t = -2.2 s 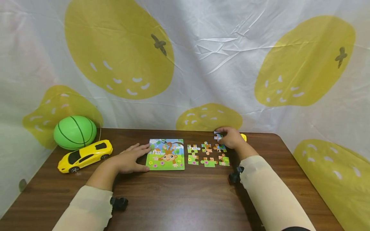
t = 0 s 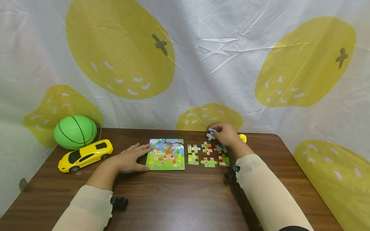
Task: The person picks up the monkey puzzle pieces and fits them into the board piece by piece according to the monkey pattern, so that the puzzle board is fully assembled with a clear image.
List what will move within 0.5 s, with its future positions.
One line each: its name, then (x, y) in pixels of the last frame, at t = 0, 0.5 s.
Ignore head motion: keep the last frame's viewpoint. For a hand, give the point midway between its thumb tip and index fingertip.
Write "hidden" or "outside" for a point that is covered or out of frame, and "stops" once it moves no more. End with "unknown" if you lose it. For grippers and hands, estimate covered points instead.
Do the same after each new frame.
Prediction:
blue branch corner puzzle piece: (212, 134) (193, 138)
right hand: (211, 130) (195, 133)

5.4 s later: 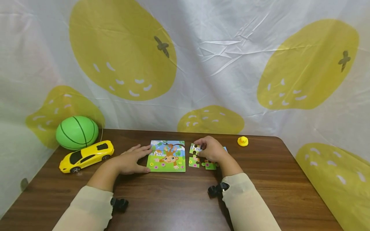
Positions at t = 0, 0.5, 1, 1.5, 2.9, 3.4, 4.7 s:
puzzle piece with white house: (195, 149) (193, 146) (175, 149) (161, 147) (156, 154) stops
right hand: (197, 147) (195, 142) (179, 145) (167, 146) (159, 151) (159, 151) (180, 141)

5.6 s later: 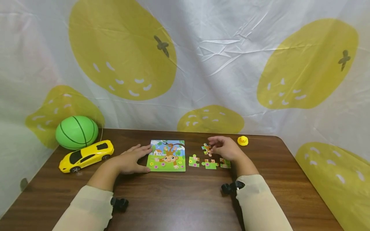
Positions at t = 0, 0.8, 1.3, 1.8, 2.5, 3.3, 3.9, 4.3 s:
puzzle piece with monkey body: (208, 150) (208, 150) (208, 149) (208, 149) (207, 147) (206, 147) (182, 150) (170, 151)
right hand: (210, 143) (210, 147) (209, 146) (210, 145) (209, 141) (207, 140) (185, 142) (173, 144)

